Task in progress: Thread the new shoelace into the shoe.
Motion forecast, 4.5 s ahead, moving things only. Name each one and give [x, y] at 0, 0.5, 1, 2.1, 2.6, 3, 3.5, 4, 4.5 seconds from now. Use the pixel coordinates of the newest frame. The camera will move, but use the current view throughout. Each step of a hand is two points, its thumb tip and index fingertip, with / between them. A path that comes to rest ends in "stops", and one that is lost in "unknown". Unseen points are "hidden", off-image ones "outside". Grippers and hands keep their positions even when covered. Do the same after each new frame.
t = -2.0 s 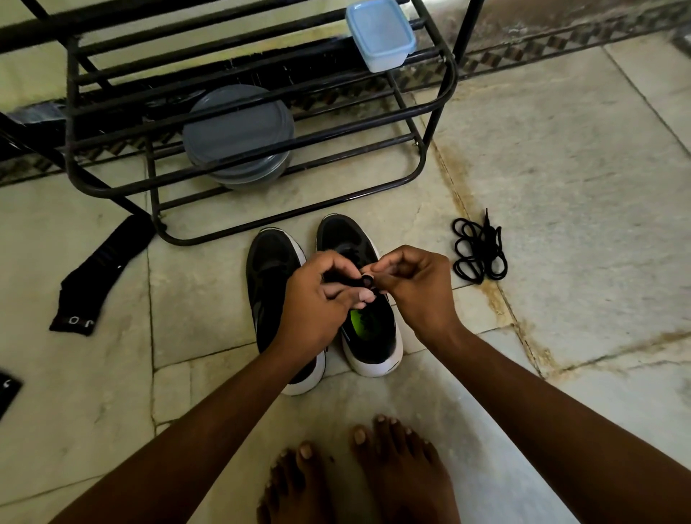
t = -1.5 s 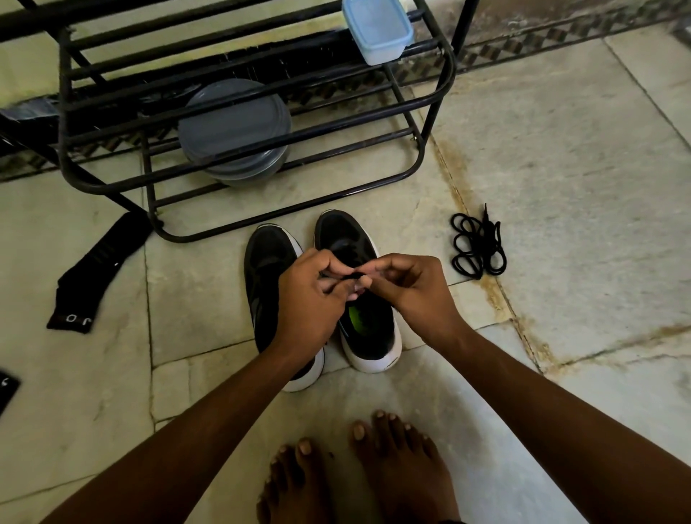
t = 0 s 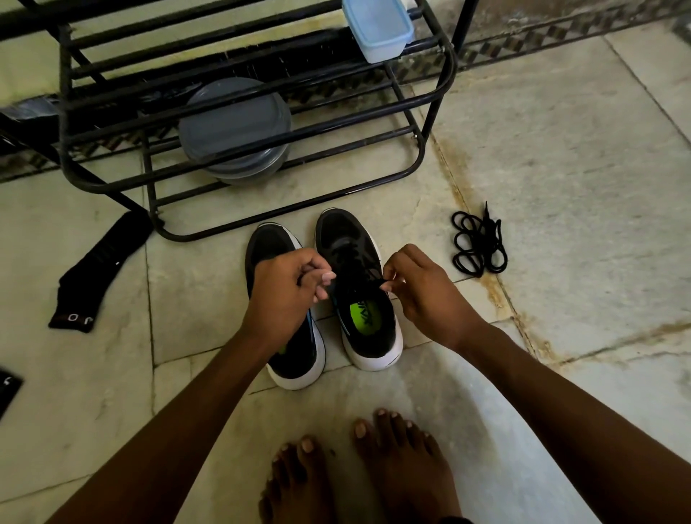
black shoelace: [356, 279] [347, 263] [368, 266] [358, 272] [357, 281] [357, 284] [359, 283] [358, 283] [353, 278]
left hand: [324, 269]/[330, 274] [344, 263]/[347, 265] [365, 264]/[362, 275] [349, 271]/[352, 255] [326, 282]/[334, 277] [315, 291]/[322, 285] [312, 289]/[320, 285] [316, 290]/[321, 285] [304, 364]/[285, 345]
right hand: [389, 281]/[389, 280] [361, 290]/[344, 282] [375, 268]/[375, 266] [371, 271]/[365, 263] [390, 280]/[385, 270] [405, 280]/[403, 271] [414, 280]/[410, 275] [413, 281]/[408, 276] [365, 357]/[372, 328]

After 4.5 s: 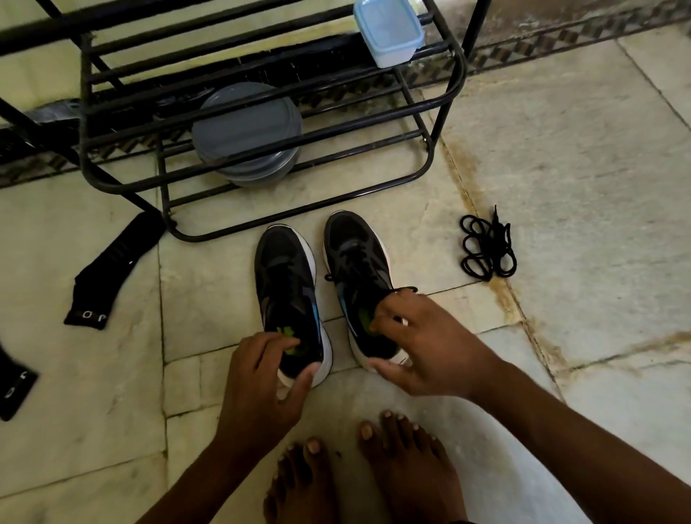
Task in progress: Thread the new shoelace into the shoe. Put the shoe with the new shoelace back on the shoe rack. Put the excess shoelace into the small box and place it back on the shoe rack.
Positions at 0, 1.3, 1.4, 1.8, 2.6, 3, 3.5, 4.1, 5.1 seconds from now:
black sneaker with white sole: [290, 305] [204, 275] [163, 260] outside outside outside stops
black sneaker with white sole: [363, 287] [376, 233] [384, 205] outside outside outside stops
black shoelace: [362, 280] [352, 116] [358, 26] hidden outside outside outside outside hidden
small white plastic box: [390, 36] [390, 36] [390, 36] [390, 36] [390, 36] [390, 36] [390, 36] [385, 43] [297, 290]
small blue lid: [389, 24] [389, 24] [389, 24] [389, 24] [389, 24] [389, 24] [389, 24] [385, 34] [301, 288]
left hand: [312, 365]/[293, 345] [210, 467]/[189, 395] outside/[81, 459] unknown
right hand: [373, 358]/[379, 330] [377, 484]/[393, 392] unknown

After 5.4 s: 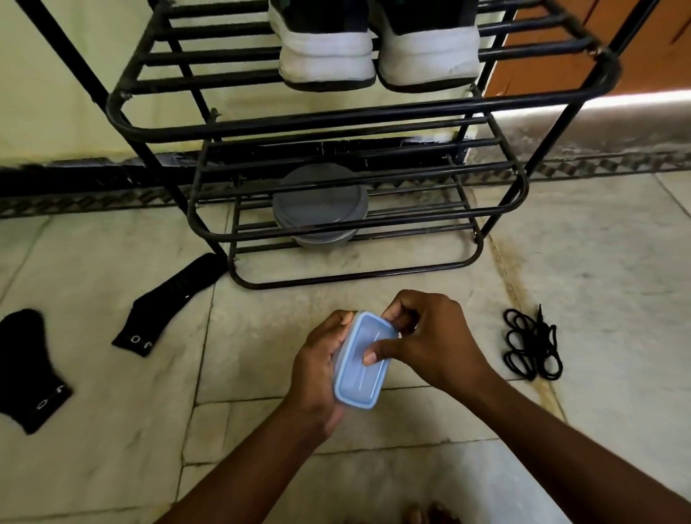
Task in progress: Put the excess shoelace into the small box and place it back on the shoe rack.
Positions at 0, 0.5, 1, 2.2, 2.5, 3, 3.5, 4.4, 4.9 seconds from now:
bundled black shoelace: [532, 345] [532, 345] [532, 345] [532, 345] [532, 345] [532, 345] [480, 362] [462, 350] [358, 352]
small blue lid: [364, 360] [385, 366] [405, 363] [422, 394] [400, 415] stops
left hand: [352, 324]/[367, 328] [359, 328]/[376, 330] [359, 325]/[372, 323] [338, 346]/[332, 340] [332, 344]/[322, 334] [460, 376]/[462, 351] [456, 365]/[486, 322] [453, 340]/[458, 339] [347, 345]/[354, 336]
right hand: [361, 362]/[389, 330] [372, 356]/[368, 321] [382, 347]/[379, 316] [435, 445]/[410, 399] [434, 421]/[430, 373] [520, 360]/[563, 341] [498, 382]/[489, 351] [477, 355]/[478, 358] [359, 356]/[367, 359]

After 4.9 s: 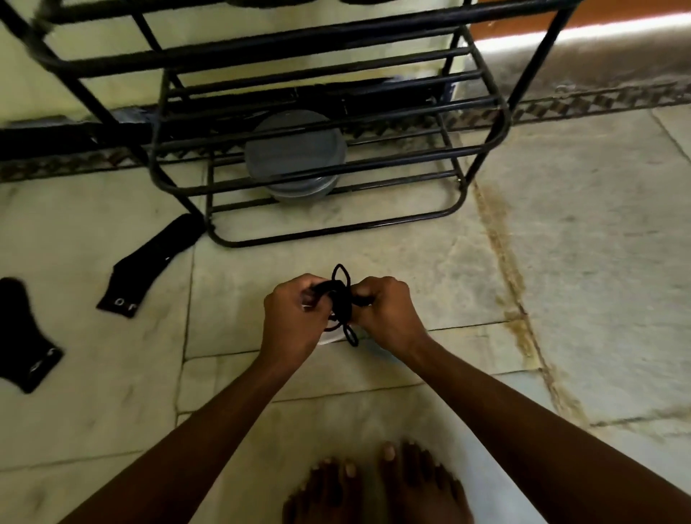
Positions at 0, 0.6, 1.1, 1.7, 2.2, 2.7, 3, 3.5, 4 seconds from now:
bundled black shoelace: [338, 303] [325, 314] [326, 322] [339, 320] [336, 317] [333, 323] [334, 319] [332, 316] [328, 311]
left hand: [325, 295]/[332, 286] [309, 327]/[308, 294] [302, 311]/[310, 305] [322, 315]/[322, 314] [314, 313]/[316, 312] [300, 316]/[310, 309] [306, 312]/[313, 307] [312, 301]/[320, 296] [297, 309]/[307, 302]
right hand: [338, 305]/[346, 309] [339, 313]/[338, 298] [329, 330]/[335, 311] [328, 284]/[343, 263] [339, 284]/[331, 282] [344, 321]/[330, 322] [346, 302]/[334, 301] [358, 330]/[333, 314] [339, 304]/[343, 307]

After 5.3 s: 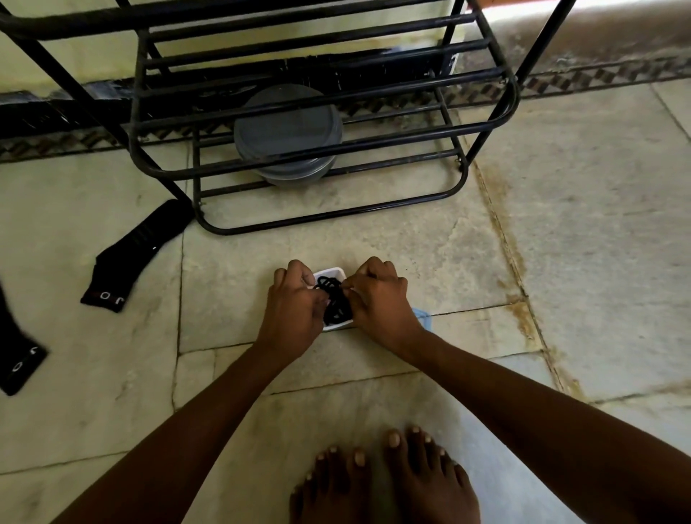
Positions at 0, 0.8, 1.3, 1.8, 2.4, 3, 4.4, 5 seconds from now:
bundled black shoelace: [335, 300] [334, 302] [337, 301] [347, 303] [346, 303] [344, 304] [348, 306] [350, 306]
small white plastic box: [334, 299] [334, 299] [334, 299] [334, 299] [334, 299] [342, 304] [349, 309] [351, 310]
small blue lid: [421, 320] [421, 320] [421, 320] [421, 320] [395, 319] [365, 296] [349, 305] [351, 306]
left hand: [324, 298]/[322, 308] [320, 302]/[322, 290] [326, 303]/[328, 303] [341, 315]/[336, 314] [338, 316]/[334, 318] [336, 316]/[337, 319] [353, 335]/[328, 273] [356, 331]/[323, 273]
right hand: [353, 295]/[345, 287] [343, 309]/[336, 297] [349, 302]/[341, 296] [365, 289]/[360, 288] [395, 339]/[402, 302] [367, 301]/[356, 275] [363, 315]/[361, 267] [357, 312]/[358, 268]

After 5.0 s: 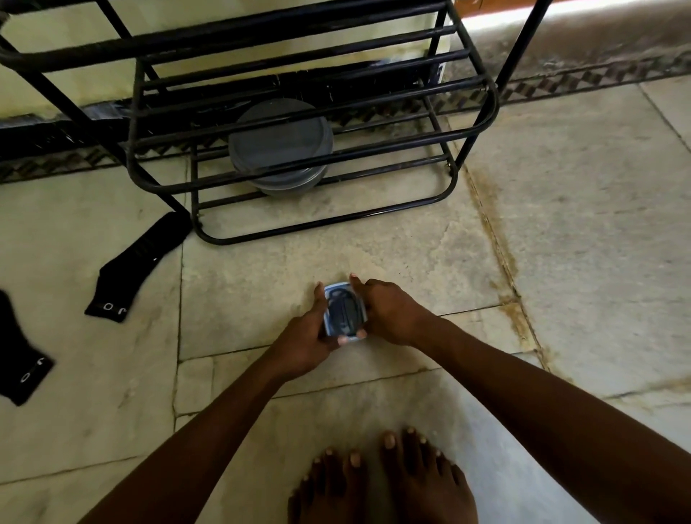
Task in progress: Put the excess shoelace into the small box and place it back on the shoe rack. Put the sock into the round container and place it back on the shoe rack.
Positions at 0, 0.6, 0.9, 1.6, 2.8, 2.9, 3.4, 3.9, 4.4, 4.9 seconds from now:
bundled black shoelace: [344, 311] [345, 311] [364, 277] [426, 91] [432, 51] stops
small white plastic box: [344, 314] [345, 314] [364, 278] [427, 91] [432, 59] stops
small blue lid: [344, 310] [345, 310] [364, 275] [427, 87] [432, 50] stops
round gray lidded container: [281, 146] [281, 146] [281, 146] [281, 146] [281, 146] [281, 146] [281, 146] [278, 144] [286, 159] [295, 259]
left hand: [350, 335]/[317, 279] [350, 339]/[322, 283] [361, 312]/[346, 266] [418, 128]/[405, 86] [414, 85]/[399, 54] [399, 96]/[388, 69] [284, 215]/[282, 196] [275, 169]/[247, 160] [264, 172]/[248, 178] [240, 256]/[239, 260]
right hand: [350, 316]/[351, 273] [359, 315]/[356, 288] [387, 292]/[386, 259] [443, 128]/[460, 77] [452, 111]/[467, 75] [440, 130]/[449, 99] [319, 216]/[322, 204] [312, 156]/[326, 163] [312, 167]/[320, 161] [338, 260]/[340, 236]

